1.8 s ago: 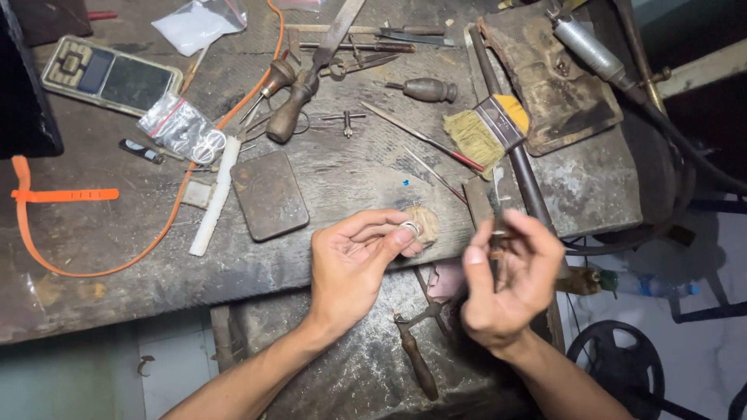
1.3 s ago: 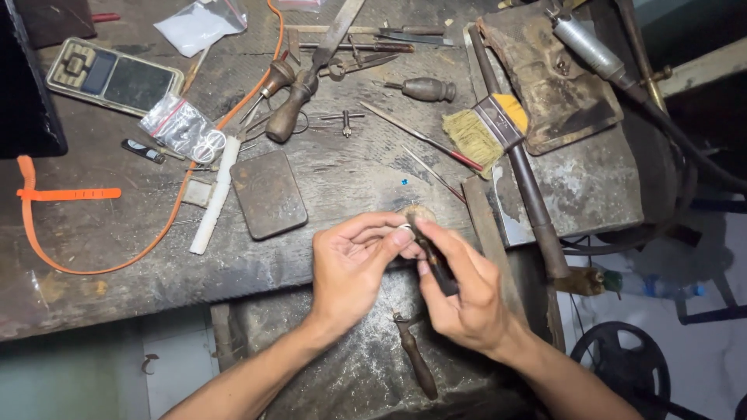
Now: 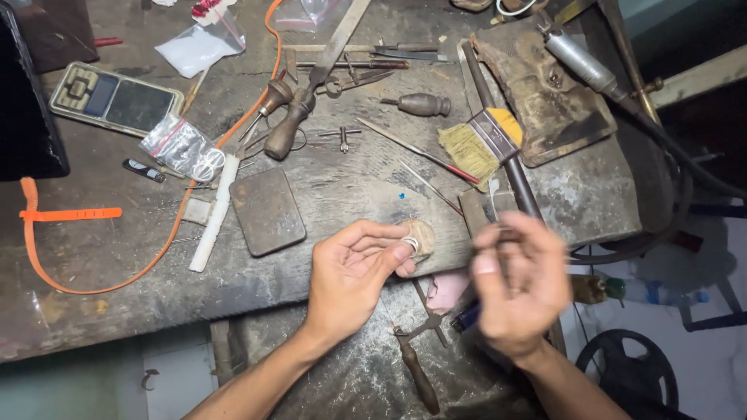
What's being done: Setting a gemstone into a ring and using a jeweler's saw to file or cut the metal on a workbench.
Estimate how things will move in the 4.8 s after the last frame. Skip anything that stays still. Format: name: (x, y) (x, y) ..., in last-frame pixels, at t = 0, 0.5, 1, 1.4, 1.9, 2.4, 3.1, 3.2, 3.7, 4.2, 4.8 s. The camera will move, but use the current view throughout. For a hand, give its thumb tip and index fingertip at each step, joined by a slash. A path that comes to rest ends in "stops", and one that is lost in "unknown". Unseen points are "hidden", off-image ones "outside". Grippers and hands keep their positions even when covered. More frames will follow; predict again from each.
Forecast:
silver ring: (410, 244) (410, 247) (410, 240) (412, 250) (407, 245) (414, 244) (406, 247) (407, 249) (405, 253) (410, 247) (392, 237)
black-handled pliers: (502, 243) (516, 251) (476, 254) (463, 259) (481, 245) (500, 239) (468, 263) (450, 270) (437, 271) (505, 204) (498, 195)
right hand: (488, 249)/(501, 223) (501, 252)/(528, 220) (465, 260)/(474, 217) (458, 253)/(455, 229) (472, 256)/(485, 222) (485, 248)/(510, 210) (456, 258)/(462, 235) (439, 260)/(438, 241) (440, 279)/(423, 247) (501, 208)/(503, 174) (433, 207)/(425, 191)

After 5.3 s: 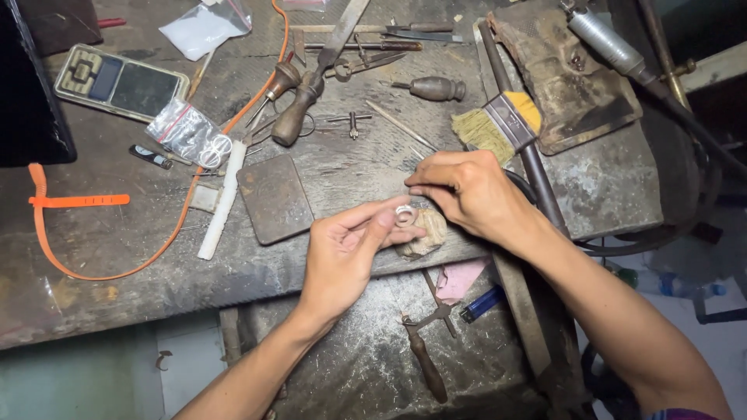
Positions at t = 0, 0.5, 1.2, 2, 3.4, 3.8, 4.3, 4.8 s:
silver ring: (405, 215) (413, 222) (420, 224) (430, 245) (431, 240) (421, 230) (424, 208) (455, 230)
black-handled pliers: (517, 183) (517, 183) (517, 183) (517, 183) (517, 183) (517, 183) (501, 175) (545, 234)
small blue gemstone: hidden hidden (446, 221) (444, 243) (441, 239) hidden hidden hidden
left hand: (393, 213)/(408, 196) (387, 205)/(416, 205) (426, 238)/(426, 210) (434, 249)/(434, 235) (435, 253)/(434, 233) (420, 237)/(422, 221) (433, 216)/(426, 207) (464, 244)/(461, 233)
right hand: (412, 186)/(408, 188) (457, 189)/(448, 192) (446, 220)/(445, 216) (437, 241)/(440, 243) (439, 244)/(444, 226) (429, 226)/(426, 230) (505, 188)/(503, 164) (521, 228)/(503, 205)

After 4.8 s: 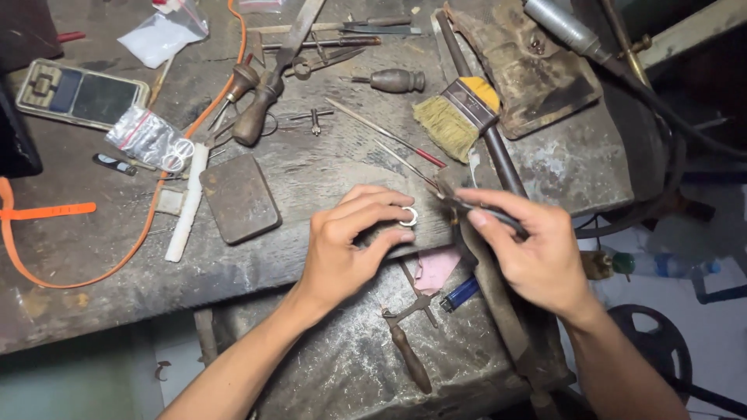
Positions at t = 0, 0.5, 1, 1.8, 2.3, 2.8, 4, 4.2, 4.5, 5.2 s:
black-handled pliers: (476, 211) (488, 154) stops
red-handled needle file: (386, 132) (386, 132) (370, 113) (470, 247) (463, 248) (451, 257) (462, 248) stops
left hand: (417, 229)/(413, 219) (413, 223)/(410, 217) (413, 229)/(411, 229) (406, 224)/(405, 232) (404, 224)/(403, 229) (394, 219)/(399, 228) (411, 232)/(408, 206) (402, 220)/(409, 209) (401, 219)/(410, 203) (406, 220)/(408, 208)
right hand: (476, 211)/(457, 190) (418, 152)/(410, 143) (407, 134)/(399, 127) (480, 265)/(471, 244) (471, 262)/(458, 243) (456, 275)/(449, 252) (472, 262)/(463, 242) (473, 259)/(465, 237) (470, 257)/(462, 236) (466, 258)/(460, 237)

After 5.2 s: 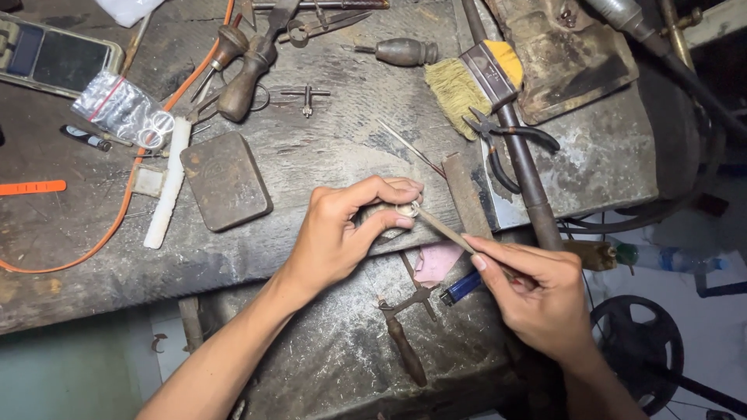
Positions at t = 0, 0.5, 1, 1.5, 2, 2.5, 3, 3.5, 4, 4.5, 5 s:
silver ring: (407, 209) (408, 210) (408, 212) (318, 183) (304, 210) (312, 213) (371, 242) (376, 246) (378, 245) (377, 237) (376, 236)
red-handled needle file: (469, 247) (463, 253) (459, 256) (479, 157) (443, 142) stops
left hand: (410, 216)/(412, 202) (406, 213)/(406, 204) (408, 214)/(405, 207) (332, 198)/(300, 196) (310, 225)/(281, 209) (321, 228)/(296, 212) (365, 249)/(348, 221) (373, 252)/(356, 223) (378, 253)/(358, 224) (377, 249)/(357, 218) (376, 245)/(357, 220)
right hand: (474, 259)/(469, 235) (466, 264)/(463, 241) (460, 268)/(458, 243) (494, 177)/(479, 155) (310, 268)/(327, 230) (342, 265)/(346, 259) (378, 249)/(383, 237) (376, 251)/(383, 234) (379, 251)/(384, 234) (380, 249)/(388, 221) (380, 245)/(384, 222)

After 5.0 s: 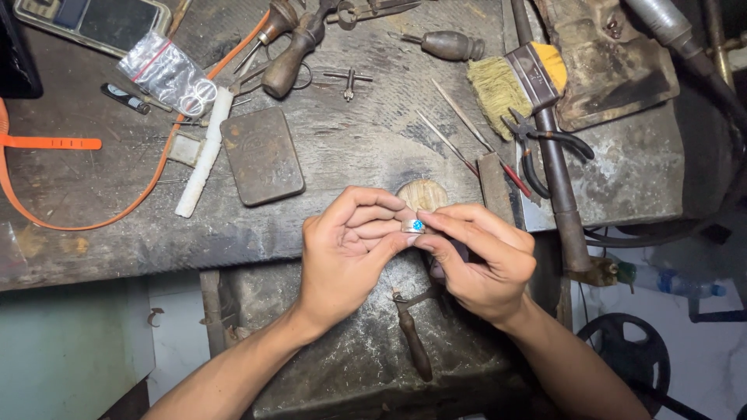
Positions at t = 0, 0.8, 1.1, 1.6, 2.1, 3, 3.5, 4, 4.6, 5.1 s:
silver ring: (412, 226) (412, 227) (411, 227) (394, 218) (381, 222) (363, 233) (366, 242) (368, 228) (365, 222) (365, 222)
small blue gemstone: (418, 225) (417, 227) (416, 225) (410, 185) (403, 144) stops
large flat file: (496, 192) (496, 192) (496, 192) (496, 192) (496, 192) (512, 361) (511, 291) (529, 321) stops
left hand: (414, 235)/(398, 208) (414, 237)/(399, 208) (413, 237)/(399, 208) (394, 228)/(383, 199) (392, 241)/(384, 212) (332, 351)/(339, 327) (378, 248)/(372, 238) (377, 240)/(376, 202) (187, 187)/(175, 161) (358, 351)/(357, 315)
right hand: (419, 235)/(426, 212) (419, 233)/(425, 213) (418, 232)/(424, 212) (411, 213)/(408, 211) (482, 192)/(472, 178) (529, 391)/(546, 371) (507, 309)/(527, 295) (555, 231)/(599, 209) (570, 214)/(599, 193) (551, 92)/(564, 61)

